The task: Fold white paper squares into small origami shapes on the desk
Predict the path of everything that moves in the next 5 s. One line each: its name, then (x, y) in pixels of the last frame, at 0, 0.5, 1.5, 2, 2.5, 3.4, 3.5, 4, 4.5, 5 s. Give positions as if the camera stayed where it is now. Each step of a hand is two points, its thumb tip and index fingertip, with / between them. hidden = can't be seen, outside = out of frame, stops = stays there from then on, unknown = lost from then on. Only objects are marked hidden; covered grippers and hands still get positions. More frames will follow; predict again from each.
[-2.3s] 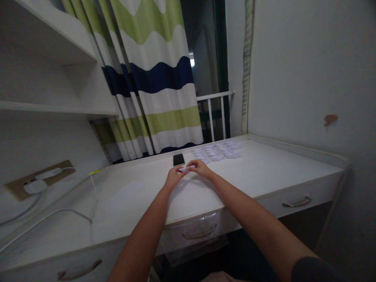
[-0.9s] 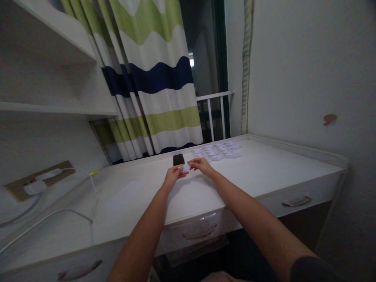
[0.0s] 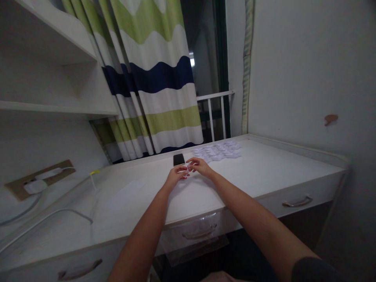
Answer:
left hand: (189, 171)/(187, 169) (187, 171)/(186, 166) (186, 171)/(183, 164) (190, 175)/(186, 166) (191, 173)/(190, 175) (192, 174)/(190, 176) (190, 174)/(190, 175) (188, 171)/(187, 170) stops
right hand: (188, 167)/(186, 163) (187, 170)/(185, 165) (190, 170)/(186, 169) (186, 171)/(186, 171) (187, 170)/(186, 171) (187, 169)/(187, 171) (187, 168)/(187, 170) (187, 169)/(186, 169) stops

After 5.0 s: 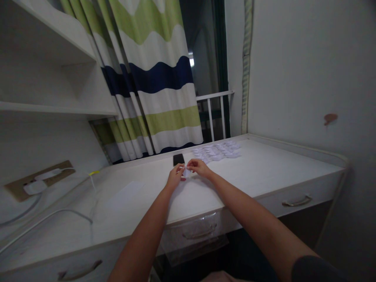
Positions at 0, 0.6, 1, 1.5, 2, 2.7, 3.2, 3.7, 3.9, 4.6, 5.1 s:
folded white origami paper: (186, 172) (184, 169) (183, 168) (183, 165) (185, 166) stops
left hand: (186, 167)/(186, 168) (183, 165)/(181, 166) (178, 163)/(178, 164) (176, 162)/(175, 163) (186, 169)/(182, 165) (187, 172)/(184, 164) (188, 170)/(185, 168) (184, 166)/(181, 165) (184, 168)/(183, 165) (186, 167)/(184, 165) (186, 170)/(186, 166)
right hand: (186, 168)/(188, 167) (187, 167)/(189, 166) (187, 165)/(190, 164) (189, 162)/(192, 162) (189, 163)/(193, 162) (188, 168)/(188, 164) stops

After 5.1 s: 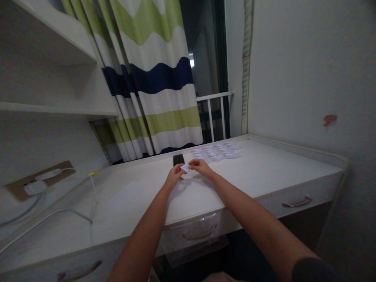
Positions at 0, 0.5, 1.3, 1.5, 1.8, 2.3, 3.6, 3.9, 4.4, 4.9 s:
left hand: (186, 170)/(186, 166) (187, 170)/(186, 169) (180, 164)/(178, 166) (185, 167)/(181, 165) (184, 167)/(178, 167) (181, 165)/(178, 164) (181, 167)/(182, 166) (180, 167)/(182, 167) (185, 173)/(185, 170) (185, 173)/(185, 174)

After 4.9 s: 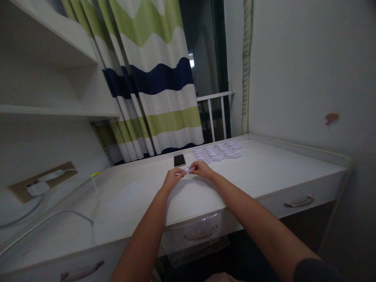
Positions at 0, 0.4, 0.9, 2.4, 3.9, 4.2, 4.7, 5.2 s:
left hand: (186, 173)/(186, 174) (186, 173)/(186, 171) (186, 172)/(186, 171) (189, 174)/(187, 175) (181, 167)/(184, 170) (180, 166)/(184, 170) (188, 174)/(186, 173) (188, 173)/(185, 171)
right hand: (190, 173)/(188, 171) (189, 173)/(189, 171) (190, 173)/(187, 168) (189, 175)/(190, 175) (191, 164)/(190, 165) (191, 165)/(190, 165) (189, 169)/(187, 164) (187, 171)/(186, 167)

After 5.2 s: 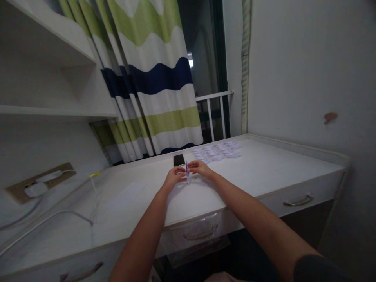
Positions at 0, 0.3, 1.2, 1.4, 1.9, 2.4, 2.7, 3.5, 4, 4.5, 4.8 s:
folded white origami paper: (187, 172) (187, 172) (188, 171) (188, 171) (187, 170) (188, 171) (187, 171) (186, 170) (187, 165) (191, 155) (202, 146)
left hand: (188, 173)/(184, 171) (188, 172)/(184, 171) (187, 172)/(185, 171) (187, 172)/(184, 170) (185, 171)/(183, 170) (186, 172)/(185, 169) (185, 171)/(184, 169) (185, 171)/(184, 168) (183, 167)/(182, 168) (185, 157)/(185, 159) (196, 145)/(195, 146)
right hand: (187, 171)/(186, 167) (187, 170)/(187, 166) (189, 172)/(186, 167) (189, 171)/(186, 167) (190, 170)/(187, 166) (189, 168)/(187, 166) (188, 168)/(186, 166) (188, 164)/(189, 166) (191, 161)/(193, 163) (195, 152)/(197, 153) (208, 141)/(209, 143)

